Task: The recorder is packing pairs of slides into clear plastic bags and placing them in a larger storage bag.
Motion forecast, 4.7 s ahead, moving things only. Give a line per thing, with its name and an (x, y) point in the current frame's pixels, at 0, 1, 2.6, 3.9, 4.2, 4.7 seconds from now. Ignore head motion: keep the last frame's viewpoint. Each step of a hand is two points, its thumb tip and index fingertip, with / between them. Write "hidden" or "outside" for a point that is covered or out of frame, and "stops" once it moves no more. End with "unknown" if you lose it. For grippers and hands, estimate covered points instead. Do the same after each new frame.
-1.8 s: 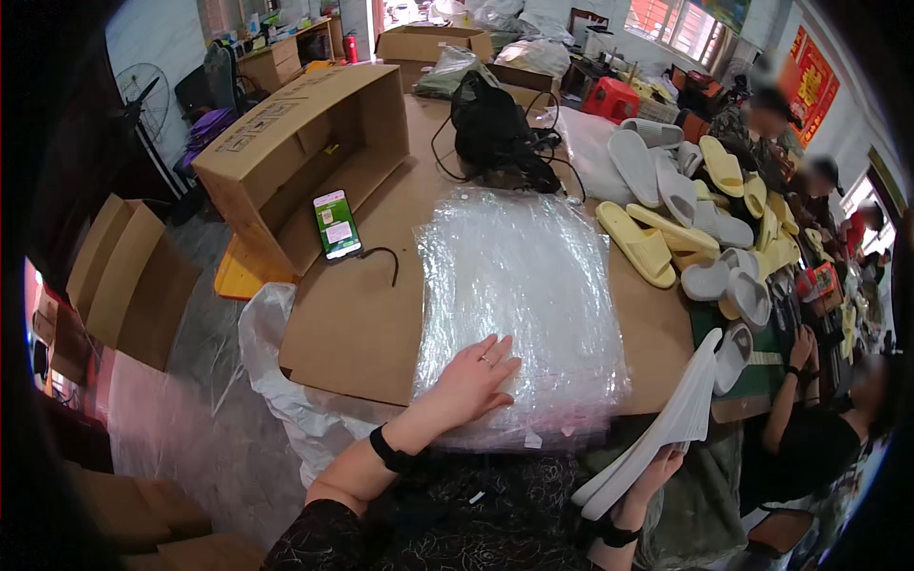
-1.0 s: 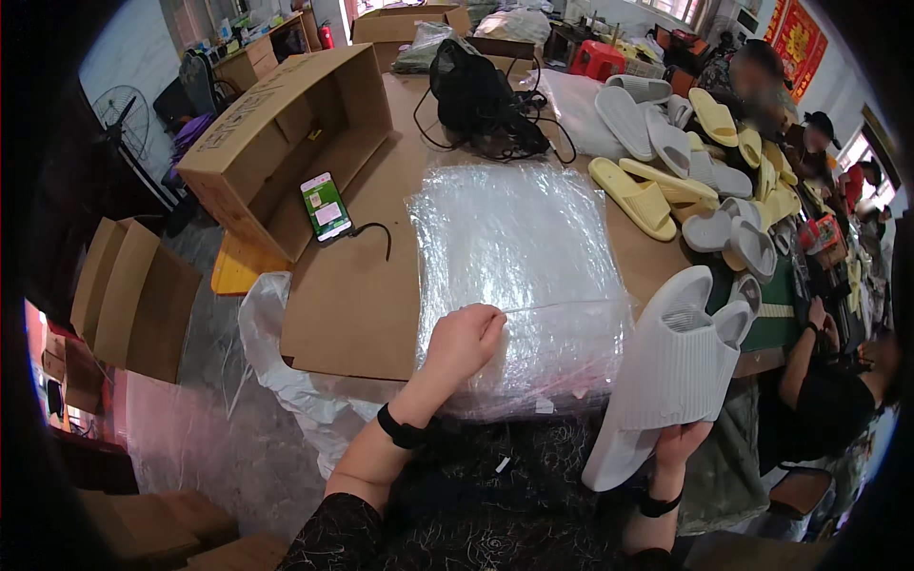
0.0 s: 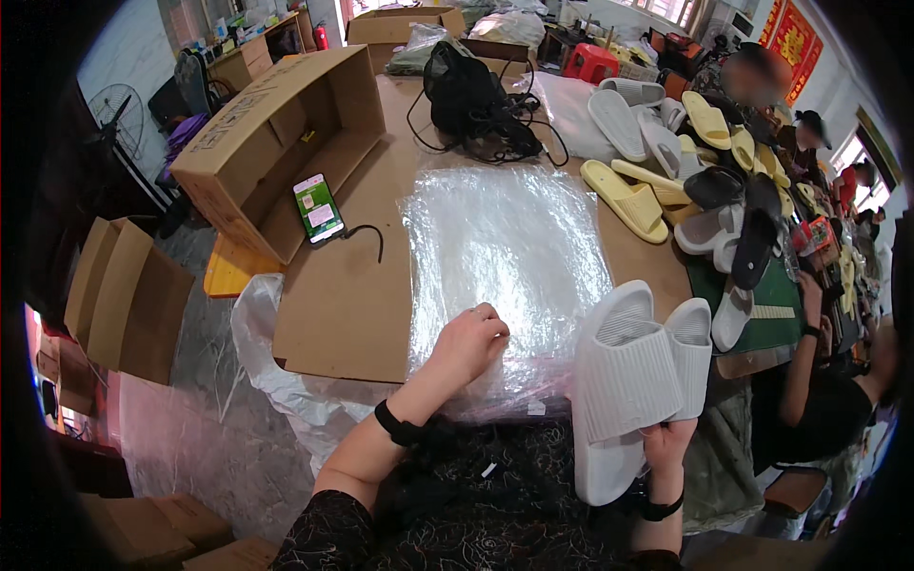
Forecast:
pair of light grey slides: (640, 383) (568, 407) (524, 285) (567, 299) (569, 295) (576, 285)
clear plastic bag: (507, 290) (518, 292) (519, 317) (570, 315) (572, 309) (579, 297)
left hand: (505, 341)/(503, 335) (513, 318)/(519, 310) (518, 436)/(549, 398) (476, 344)/(458, 297) stops
right hand: (643, 411)/(658, 383) (587, 439)/(594, 396) (531, 349)/(552, 317) (564, 303)/(584, 317) (577, 295)/(582, 305) (574, 282)/(589, 298)

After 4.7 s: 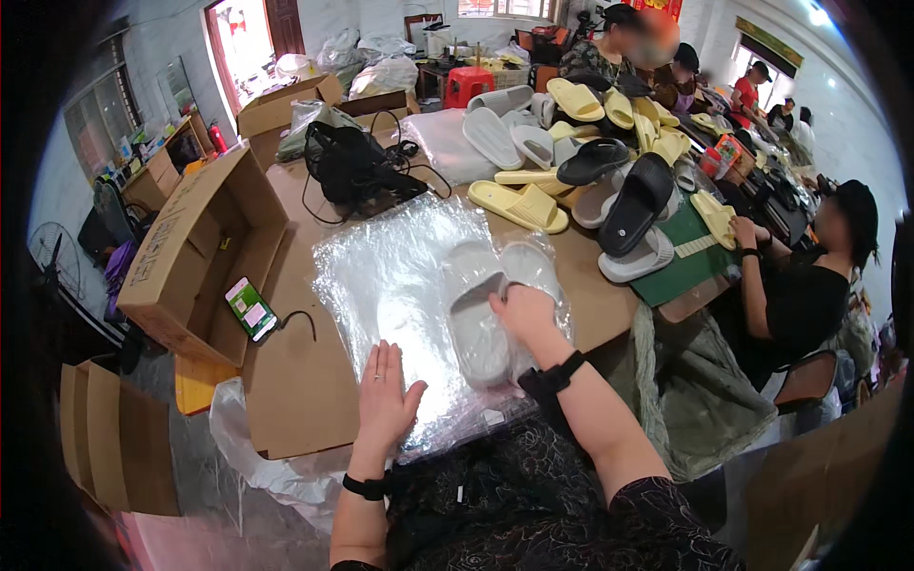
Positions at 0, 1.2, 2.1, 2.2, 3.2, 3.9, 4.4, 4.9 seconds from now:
pair of black slides: (626, 190) (626, 190) (598, 169) (570, 180) (436, 313) (477, 337) (588, 330) (637, 345)
right hand: (490, 298)/(511, 307) (686, 351)/(678, 358) (629, 207)/(627, 197) (629, 215)/(617, 204) (483, 300)/(486, 271) (474, 328)/(501, 327) (604, 321)/(607, 331) (647, 352)/(643, 337)

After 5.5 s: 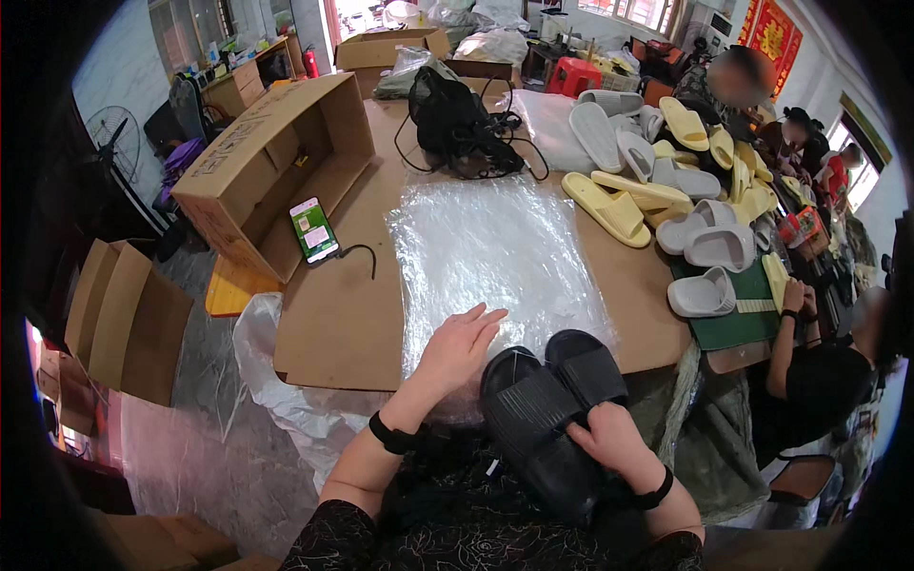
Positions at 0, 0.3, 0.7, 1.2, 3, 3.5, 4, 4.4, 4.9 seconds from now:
pair of black slides: (553, 411) (554, 398) (525, 369) (534, 344) (733, 458) hidden hidden hidden hidden
pair of yellow slides: hidden hidden hidden hidden (787, 219) (787, 219) (693, 207) (608, 188) (462, 319)
clear plastic bag: (497, 300) (499, 298) (507, 303) (515, 322) (735, 455) hidden hidden hidden hidden
left hand: (494, 330)/(503, 313) (528, 372)/(543, 347) (495, 351)/(512, 325) (536, 405)/(563, 378) (474, 359)/(455, 316) (465, 361)/(448, 319) (466, 365)/(448, 323) unknown
right hand: (567, 430)/(590, 429) (554, 402)/(577, 406) (522, 380)/(546, 387) (534, 359)/(554, 361) (702, 437)/(706, 438) (699, 298)/(696, 299) (711, 236)/(710, 240) (725, 191)/(702, 175) (561, 285)/(558, 284)

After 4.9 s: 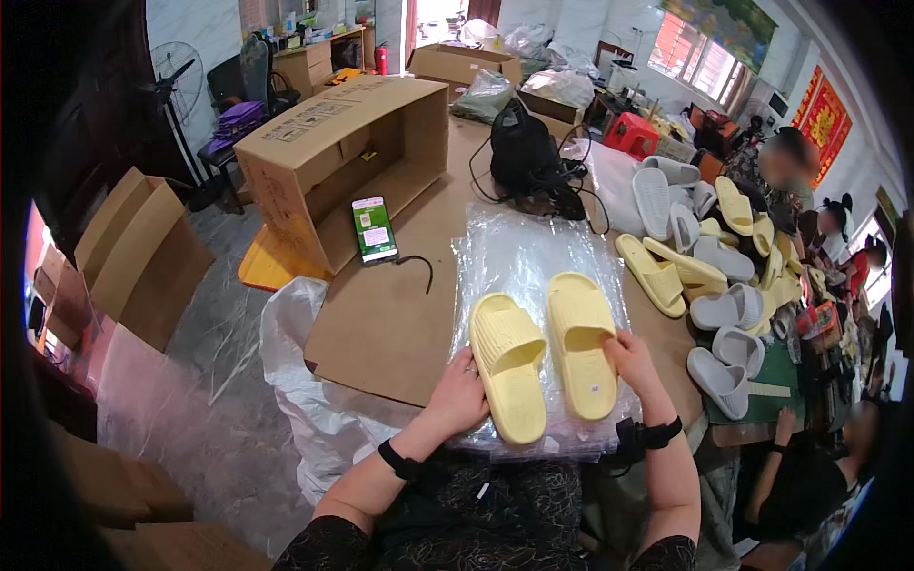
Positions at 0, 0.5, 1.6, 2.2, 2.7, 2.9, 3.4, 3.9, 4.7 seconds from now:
pair of yellow slides: (544, 357) (528, 361) (656, 428) (667, 445) (688, 435) (676, 439) (603, 440) (598, 354) (570, 348)
clear plastic bag: (543, 333) (543, 333) (542, 336) (547, 341) (555, 341) (554, 342) (566, 347) (564, 370) (556, 355)
left hand: (500, 387)/(502, 362) (500, 390)/(500, 359) (522, 404)/(541, 373) (534, 409)/(546, 381) (533, 415)/(547, 391) (538, 399)/(552, 377) (565, 431)/(589, 407) (541, 455)/(572, 417) (505, 385)/(509, 344)
right hand: (602, 338)/(597, 337) (527, 359)/(549, 355) (668, 434)/(671, 423) (675, 460)/(684, 440) (685, 451)/(691, 434) (666, 457)/(672, 439) (583, 450)/(598, 453) (562, 396)/(590, 366) (555, 345)/(573, 355)

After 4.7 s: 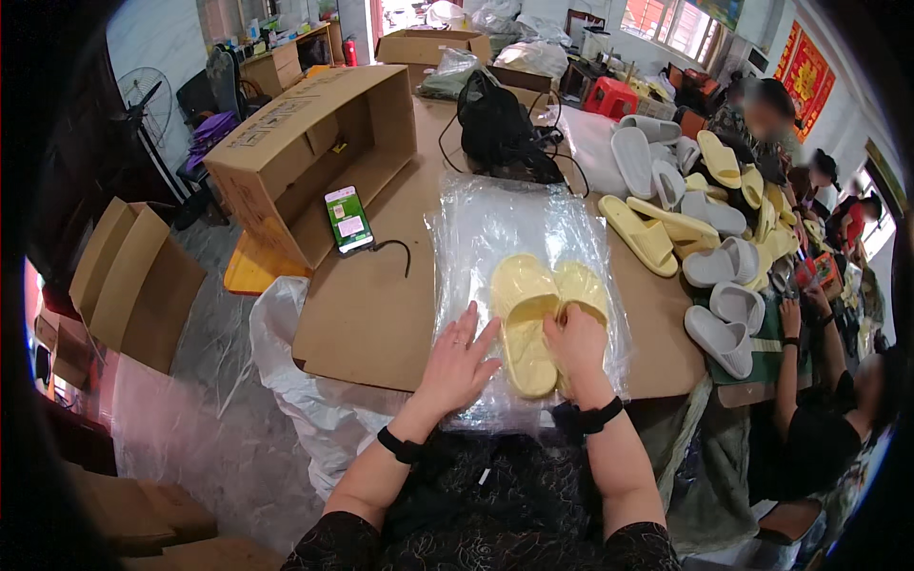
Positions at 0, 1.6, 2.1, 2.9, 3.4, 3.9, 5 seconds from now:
pair of yellow slides: (546, 317) (712, 467) (706, 471) (706, 481) (692, 462) hidden hidden
clear plastic bag: (543, 325) (710, 459) (705, 469) (707, 475) (693, 461) hidden hidden
right hand: (544, 316)/(564, 324) (694, 458)/(709, 460) (679, 462)/(691, 463) (708, 478)/(708, 483) (709, 461)/(709, 465) (740, 362)/(752, 365) (748, 362)/(758, 361)

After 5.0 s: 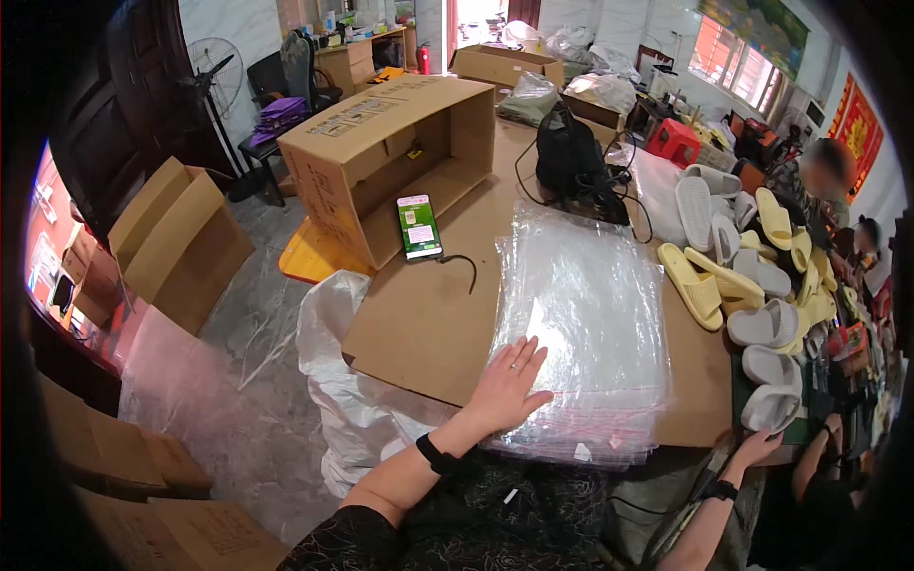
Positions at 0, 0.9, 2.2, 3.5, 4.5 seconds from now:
pair of light grey slides: (771, 395) (651, 374) (585, 375) (607, 389) (590, 387)
left hand: (549, 395)/(540, 349) (546, 393)/(538, 348) (538, 394)/(525, 340) stops
right hand: (771, 422)/(780, 423) (670, 363)/(681, 322) (621, 369)/(620, 344) (669, 379)/(665, 352) (589, 389)/(614, 367)

